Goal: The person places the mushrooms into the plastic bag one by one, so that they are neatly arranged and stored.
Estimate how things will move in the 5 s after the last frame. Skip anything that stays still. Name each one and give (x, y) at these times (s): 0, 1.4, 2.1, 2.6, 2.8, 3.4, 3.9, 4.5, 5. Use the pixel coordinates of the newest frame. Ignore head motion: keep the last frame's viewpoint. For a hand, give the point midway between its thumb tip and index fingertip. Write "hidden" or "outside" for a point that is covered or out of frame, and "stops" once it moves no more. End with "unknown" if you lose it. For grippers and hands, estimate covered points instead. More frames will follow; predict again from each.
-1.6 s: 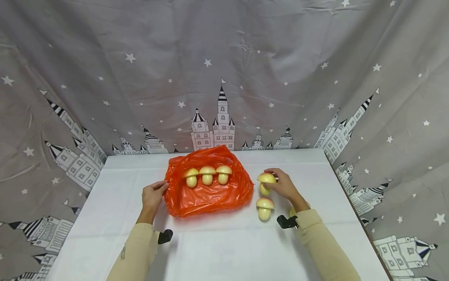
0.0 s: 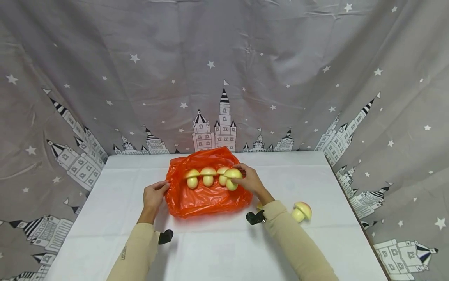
yellow toy mushroom: (233, 178) (206, 183) (196, 192) (192, 197) stops
right hand: (223, 173) (196, 179) (187, 187) (183, 191) (183, 193) (185, 193) (198, 188) (217, 184) (229, 183)

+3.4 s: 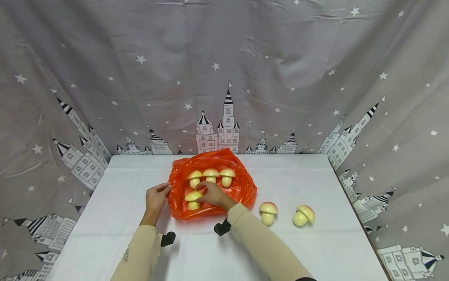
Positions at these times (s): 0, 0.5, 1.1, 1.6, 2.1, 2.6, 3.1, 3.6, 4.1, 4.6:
right hand: (188, 194) (201, 189) (220, 186) (232, 185) (243, 189) (250, 197) (250, 204) (252, 205) (256, 204) (255, 201)

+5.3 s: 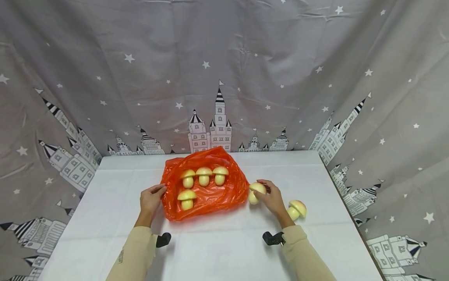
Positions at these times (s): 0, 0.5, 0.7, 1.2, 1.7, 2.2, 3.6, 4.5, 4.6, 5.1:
yellow toy mushroom: (256, 193) (249, 187) (243, 186) (234, 185) (228, 186) (221, 184) (206, 191) (203, 195) stops
right hand: (248, 186) (241, 181) (235, 180) (225, 179) (219, 179) (213, 178) (198, 186) (196, 190) (196, 190) (211, 183)

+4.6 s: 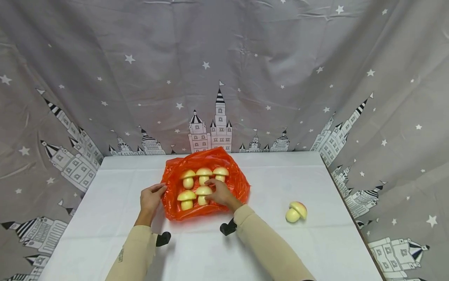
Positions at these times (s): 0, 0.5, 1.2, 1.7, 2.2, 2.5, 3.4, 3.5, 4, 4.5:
yellow toy mushroom: (296, 212) (296, 212) (296, 212) (296, 212) (296, 212) (296, 212) (294, 210) (293, 210) (284, 205) (273, 202)
right hand: (196, 190) (211, 183) (245, 180) (264, 182) (279, 190) (282, 196) (284, 203) (283, 203) (276, 200) (265, 196)

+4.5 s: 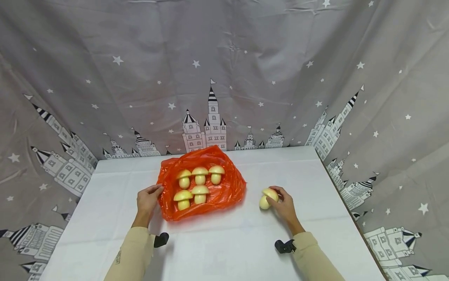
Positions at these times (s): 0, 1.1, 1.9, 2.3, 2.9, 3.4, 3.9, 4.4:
yellow toy mushroom: (269, 198) (253, 189) (247, 184) (243, 182) (230, 182) (220, 183) (218, 186) (216, 190)
right hand: (260, 192) (247, 184) (241, 178) (235, 176) (222, 176) (214, 178) (210, 181) (209, 185)

